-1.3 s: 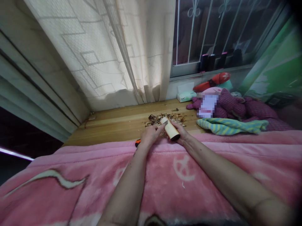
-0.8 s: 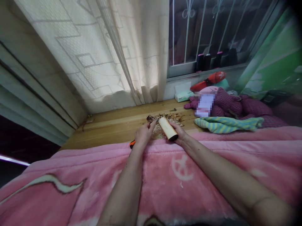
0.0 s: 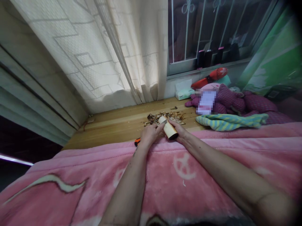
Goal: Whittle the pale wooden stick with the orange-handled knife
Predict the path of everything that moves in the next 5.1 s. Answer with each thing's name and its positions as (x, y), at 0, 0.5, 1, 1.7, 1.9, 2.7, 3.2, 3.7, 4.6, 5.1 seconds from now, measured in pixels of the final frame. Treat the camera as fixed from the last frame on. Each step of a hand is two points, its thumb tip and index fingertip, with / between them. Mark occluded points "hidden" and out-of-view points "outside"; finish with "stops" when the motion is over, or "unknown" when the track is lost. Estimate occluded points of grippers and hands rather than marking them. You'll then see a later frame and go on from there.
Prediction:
orange and black utility knife: (138, 141) (135, 143) (140, 141) (136, 141) (140, 141) (136, 141) (149, 126) (149, 129) (157, 127) (152, 125)
left hand: (163, 125)/(158, 130) (158, 122)/(153, 129) (167, 127)/(161, 133) (159, 123)/(155, 130) (167, 126)/(162, 132) (162, 124)/(156, 130) (160, 123)/(153, 125) (145, 115)/(149, 122) (167, 127)/(162, 125) (161, 123)/(158, 122)
right hand: (168, 121)/(165, 124) (168, 121)/(164, 125) (170, 119)/(165, 121) (170, 120)/(165, 123) (170, 120)/(165, 123) (168, 121)/(165, 124) (172, 118)/(167, 121) (172, 117)/(169, 119) (169, 123)/(164, 119) (165, 123)/(160, 120)

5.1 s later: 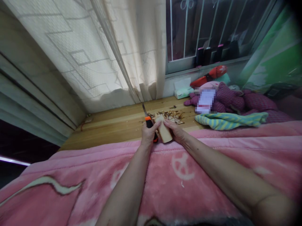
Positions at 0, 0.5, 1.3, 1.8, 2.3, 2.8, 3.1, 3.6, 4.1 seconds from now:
pale wooden stick: (164, 129) (163, 128) (164, 124) (162, 124) (158, 119) (160, 126) (159, 124) (156, 128) (159, 128)
orange and black utility knife: (150, 125) (151, 126) (156, 131) (156, 131) (155, 128) (165, 122) (172, 119) (172, 122) (173, 121)
left hand: (159, 122)/(156, 121) (151, 118)/(154, 124) (153, 118)/(160, 126) (153, 119)/(161, 124) (152, 117)/(160, 116) (155, 118)/(159, 115) (162, 124)/(153, 116) (158, 120)/(158, 120) (154, 118)/(160, 122)
right hand: (163, 123)/(158, 119) (161, 126)/(159, 121) (164, 123)/(163, 115) unknown

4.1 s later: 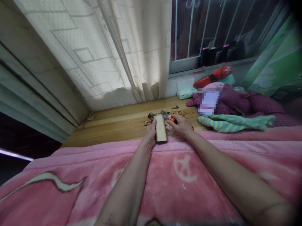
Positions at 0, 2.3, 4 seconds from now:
orange and black utility knife: (176, 122) (181, 127) (181, 129)
right hand: (168, 121)/(169, 117) (163, 128)/(170, 130) (162, 131)/(168, 130)

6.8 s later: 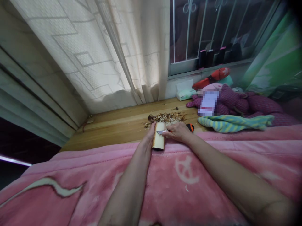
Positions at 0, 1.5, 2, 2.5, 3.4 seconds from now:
right hand: (163, 133)/(169, 132) (166, 126)/(172, 128) (160, 136)/(167, 134) (164, 130)/(171, 129) (162, 133)/(167, 132)

